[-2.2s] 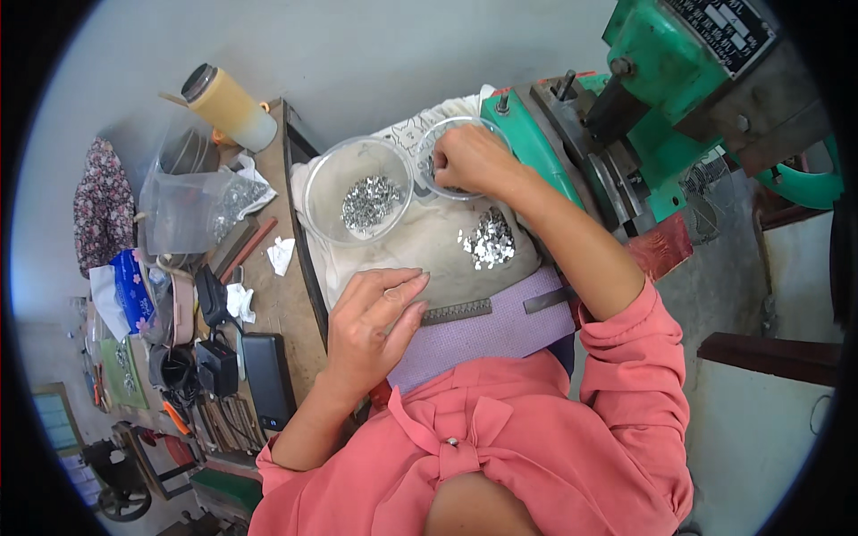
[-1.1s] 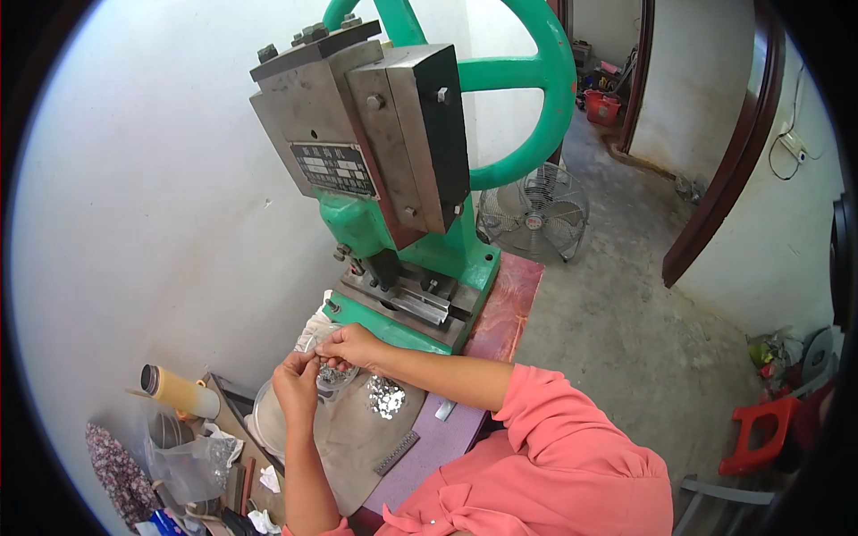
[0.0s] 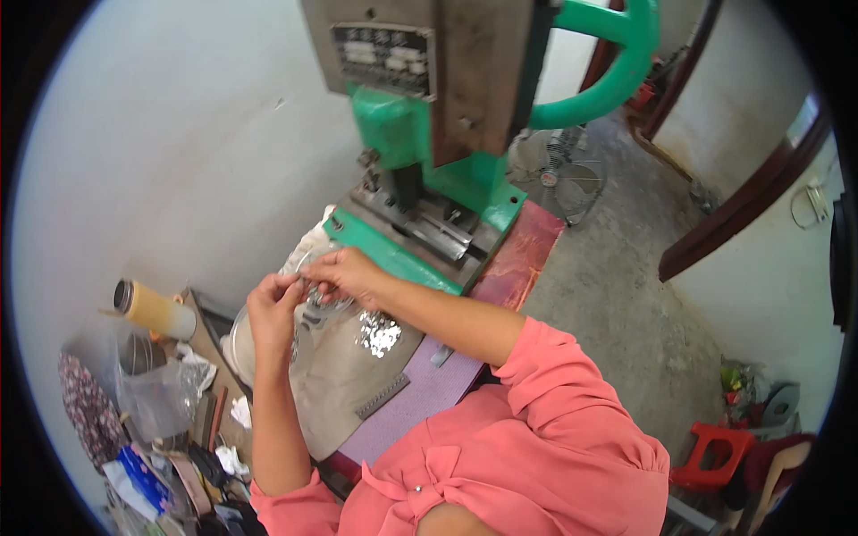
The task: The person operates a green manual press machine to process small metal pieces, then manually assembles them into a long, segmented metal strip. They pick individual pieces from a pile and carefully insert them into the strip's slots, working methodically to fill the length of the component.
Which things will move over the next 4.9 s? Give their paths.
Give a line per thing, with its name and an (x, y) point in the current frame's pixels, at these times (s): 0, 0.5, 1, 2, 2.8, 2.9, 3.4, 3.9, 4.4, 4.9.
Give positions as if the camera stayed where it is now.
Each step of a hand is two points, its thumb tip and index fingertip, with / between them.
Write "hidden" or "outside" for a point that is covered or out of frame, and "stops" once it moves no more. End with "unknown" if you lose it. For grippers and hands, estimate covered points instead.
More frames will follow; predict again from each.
small silver metal piece: (300, 276) (311, 276) (352, 353) (371, 381) (371, 399) (371, 399) stops
left hand: (299, 277)/(301, 276) (307, 291)/(303, 280) (324, 419)/(321, 404) (382, 418)/(365, 408) stops
right hand: (303, 266)/(303, 277) (313, 266)/(319, 271) (354, 353)/(356, 349) (378, 377)/(373, 373) (376, 398)/(376, 391) stops

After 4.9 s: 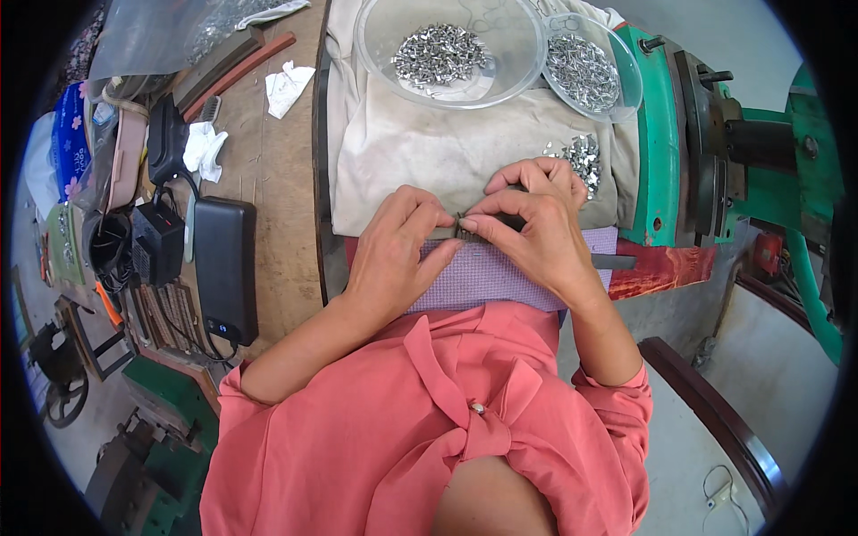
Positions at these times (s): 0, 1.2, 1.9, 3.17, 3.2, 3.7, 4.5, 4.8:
right hand: (471, 228)/(478, 218) (490, 232)/(499, 219) (503, 232)/(510, 224) (519, 237)/(523, 228) (519, 238)/(524, 229) (509, 235)/(518, 224) (481, 230)/(491, 218) (482, 230)/(492, 218)

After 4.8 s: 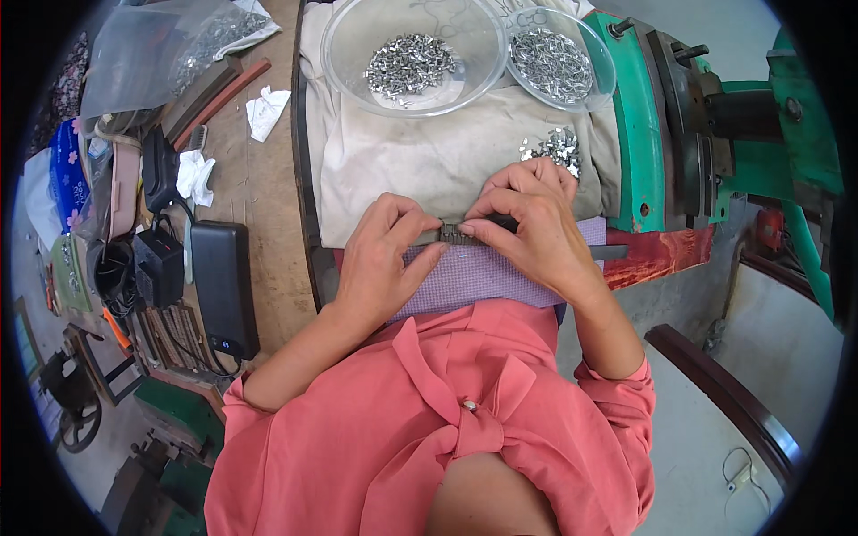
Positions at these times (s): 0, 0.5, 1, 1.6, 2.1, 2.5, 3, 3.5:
right hand: (469, 233)/(477, 220) (496, 220)/(500, 210) (515, 232)/(520, 225) (505, 257)/(510, 247) (471, 267)/(469, 252) (520, 256)/(529, 246) (550, 216)/(549, 208) (518, 230)/(522, 223)

